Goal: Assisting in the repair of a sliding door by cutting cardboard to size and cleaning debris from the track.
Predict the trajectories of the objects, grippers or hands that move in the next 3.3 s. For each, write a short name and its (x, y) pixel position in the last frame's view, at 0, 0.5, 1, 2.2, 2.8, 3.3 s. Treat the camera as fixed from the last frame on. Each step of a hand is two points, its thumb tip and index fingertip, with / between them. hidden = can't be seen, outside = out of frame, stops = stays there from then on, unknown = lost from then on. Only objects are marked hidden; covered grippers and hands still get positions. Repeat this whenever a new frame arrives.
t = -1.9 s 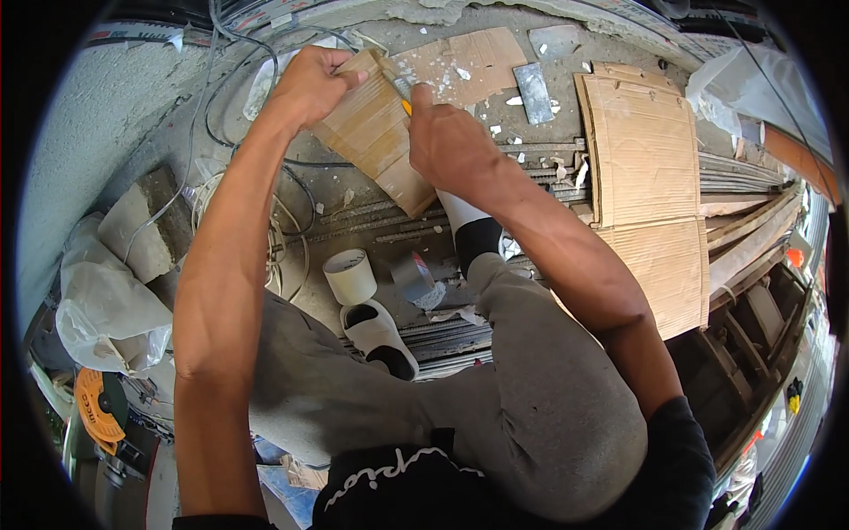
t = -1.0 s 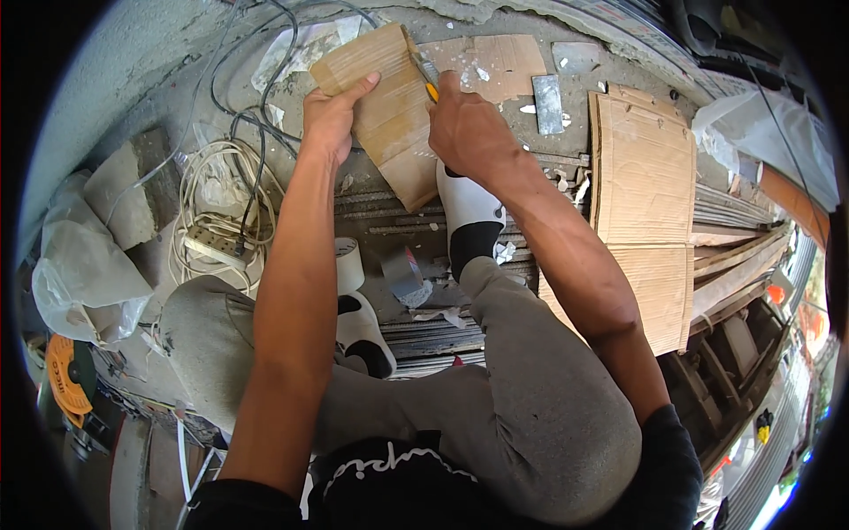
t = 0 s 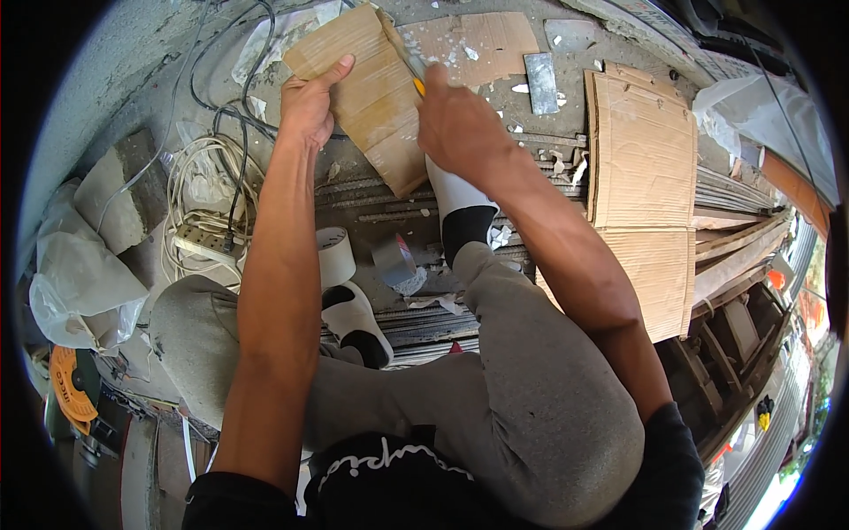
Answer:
yellow-handled knife: (418, 85) (430, 100) (430, 94) (441, 107) (432, 92) (424, 85)
left hand: (351, 57)/(345, 50) (354, 58)/(348, 50) (355, 57)/(351, 51) (369, 78)/(364, 73) stops
right hand: (435, 109)/(439, 95) (435, 117)/(452, 102) (446, 119)/(452, 103) (444, 128)/(462, 111) (436, 110)/(451, 95) (428, 103)/(443, 93)

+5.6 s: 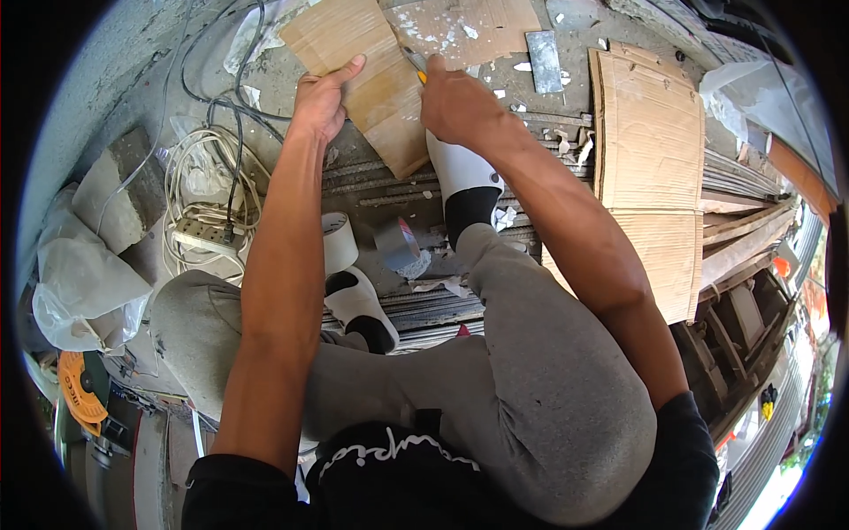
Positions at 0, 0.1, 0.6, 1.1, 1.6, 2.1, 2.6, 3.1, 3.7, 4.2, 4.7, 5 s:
taped brown cardboard piece: (366, 76) (364, 76) (373, 76) (372, 75) (367, 78) (368, 75) (368, 75) (376, 53) (399, 53) stops
yellow-handled knife: (422, 77) (427, 82) (441, 91) (431, 80) (443, 105) (442, 104) (433, 91) (447, 73) (464, 91) (457, 77) (462, 109) (460, 91)
left hand: (364, 58)/(357, 51) (361, 61)/(357, 55) (381, 74)/(376, 68) (379, 75)/(375, 67) (376, 76)/(370, 67) (374, 74)/(368, 67) (375, 73)/(369, 66) (388, 61)/(384, 55) (410, 60)/(402, 54) (412, 59)/(404, 53) (406, 61)/(398, 54) (405, 60)/(397, 53)
right hand: (431, 96)/(445, 82) (430, 96)/(446, 81) (441, 103)/(459, 93) (434, 97)/(451, 85) (447, 119)/(466, 107) (441, 113)/(458, 99) (435, 106)/(451, 93) (445, 91)/(466, 76) (462, 102)/(481, 95) (465, 106)/(477, 93) (462, 116)/(482, 108) (460, 109)/(478, 101)

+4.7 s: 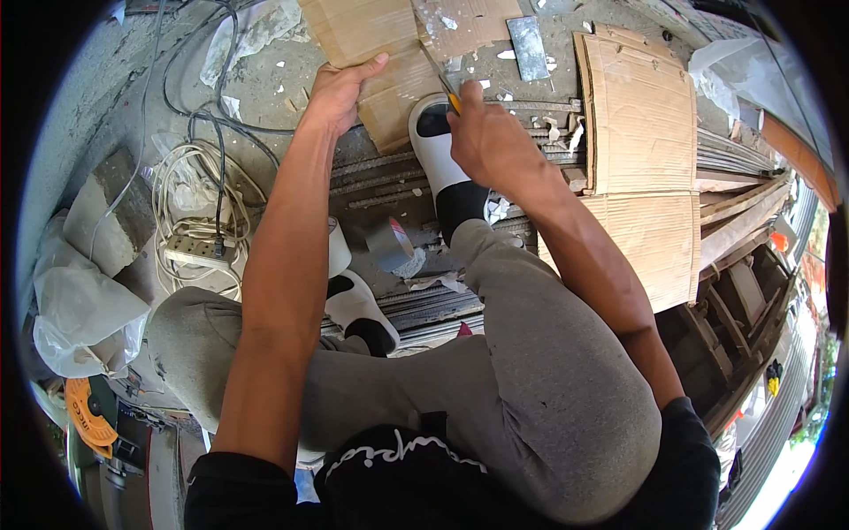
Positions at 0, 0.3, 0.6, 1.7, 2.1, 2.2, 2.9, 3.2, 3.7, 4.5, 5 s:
taped brown cardboard piece: (375, 50) (381, 49) (385, 49) (404, 32) (338, 34) (259, 102) (94, 184) (98, 194) (100, 188) hidden hidden
yellow-handled knife: (454, 101) (451, 82) (447, 69) (490, 124) (533, 132) (537, 130) (163, 151) (135, 158) (104, 156) stops
left hand: (393, 54)/(384, 47) (392, 53)/(383, 47) (397, 52)/(390, 46) (419, 62)/(407, 38) (320, 92)/(325, 57) (240, 154)/(262, 102) (92, 193)/(91, 197) (101, 195)/(77, 211) (103, 171)/(84, 179) unknown
right hand: (454, 108)/(475, 99) (452, 101)/(470, 91) (448, 92)/(467, 81) (484, 140)/(498, 116) (524, 143)/(530, 114) (526, 140)/(531, 105) (173, 167)/(156, 124) (137, 167)/(134, 135) (110, 163)/(94, 137) (106, 160)/(94, 140) (106, 154)/(92, 138)

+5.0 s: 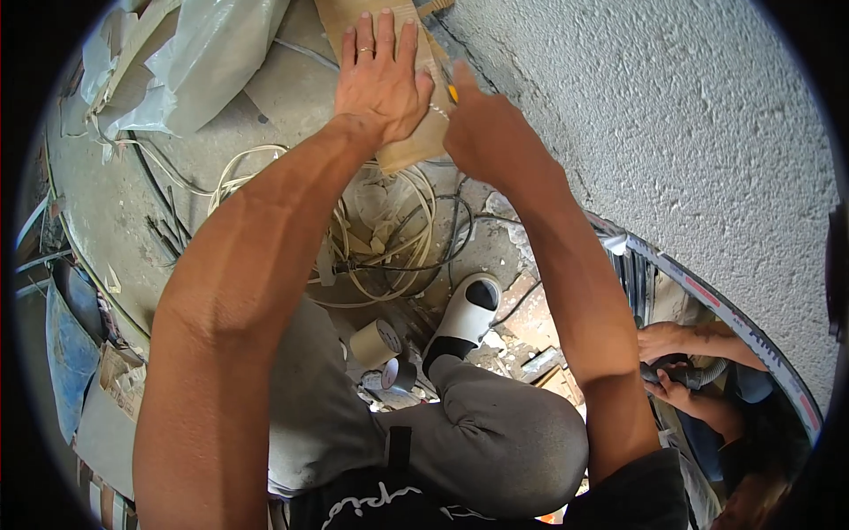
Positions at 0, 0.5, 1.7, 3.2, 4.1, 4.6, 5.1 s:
taped brown cardboard piece: hidden (386, 70) hidden (401, 85) stops
yellow-handled knife: (452, 93) (458, 126) (461, 116) (473, 121) (473, 118) (476, 127) (464, 121)
right hand: (463, 127)/(475, 75) (467, 154)/(478, 100) (471, 139)/(479, 92) (484, 142)/(490, 101) (486, 146)/(491, 102) (491, 168)/(499, 114) (480, 152)/(485, 112)

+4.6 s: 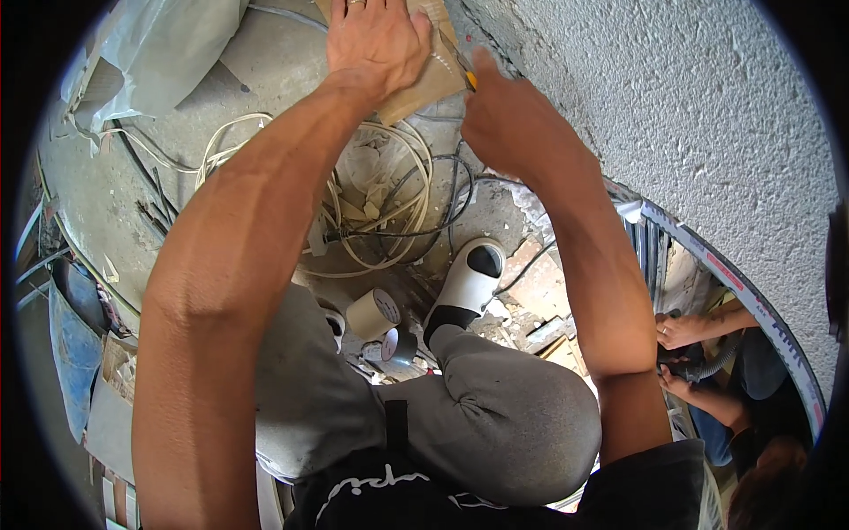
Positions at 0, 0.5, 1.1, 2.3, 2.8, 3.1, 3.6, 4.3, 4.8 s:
taped brown cardboard piece: (389, 38) (388, 37) outside (401, 19) (402, 20) (398, 20) (399, 19) (393, 18) (408, 14)
yellow-handled knife: (471, 79) (466, 86) (468, 60) (475, 61) (482, 81) (483, 98) (476, 83) (496, 144) (517, 119)
right hand: (488, 123)/(496, 66) (475, 105)/(481, 64) (456, 76)/(477, 37) (486, 87)/(499, 53) (489, 99)/(503, 77) (495, 111)/(506, 84) (495, 101)/(501, 78) (518, 154)/(518, 128) (511, 127)/(527, 91)

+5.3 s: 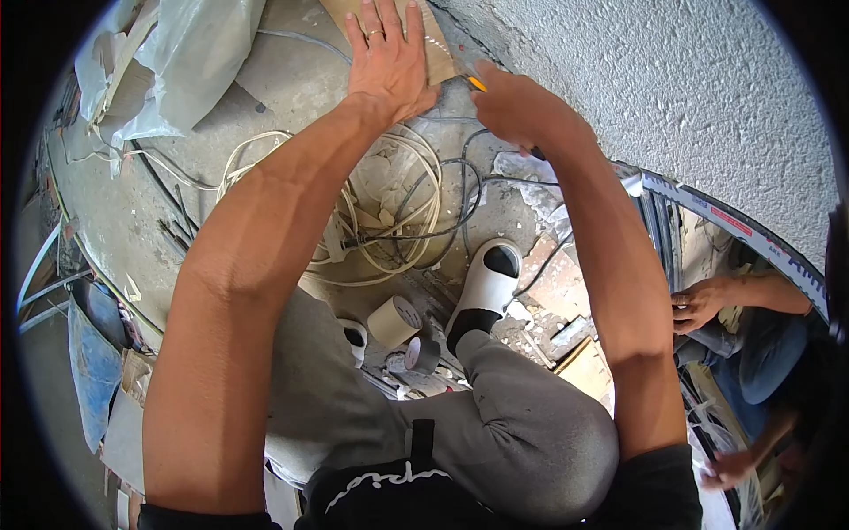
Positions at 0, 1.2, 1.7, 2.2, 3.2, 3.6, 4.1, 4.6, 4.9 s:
taped brown cardboard piece: (391, 29) outside (629, 473) (622, 307) (561, 260) (561, 269) (571, 346) (594, 353) (586, 281)
yellow-handled knife: (475, 82) (537, 424) (537, 424) (537, 424) (537, 424) (537, 424) (537, 424) (537, 424) hidden
left hand: (436, 75)/(404, 2) (283, 3)/outside (627, 519)/(652, 477) (501, 194)/(495, 187) (535, 234)/(536, 219) (549, 251)/(550, 232) (557, 306)/(559, 297) (563, 323)/(563, 311) (527, 246)/(522, 235)
right hand: (483, 102)/(487, 82) (463, 391)/(478, 393) (591, 446)/(657, 446) (627, 331)/(619, 300) (559, 396)/(554, 369) (572, 463)/(568, 421) (569, 418)/(554, 393) (584, 374)/(575, 370) (584, 314)/(569, 309)

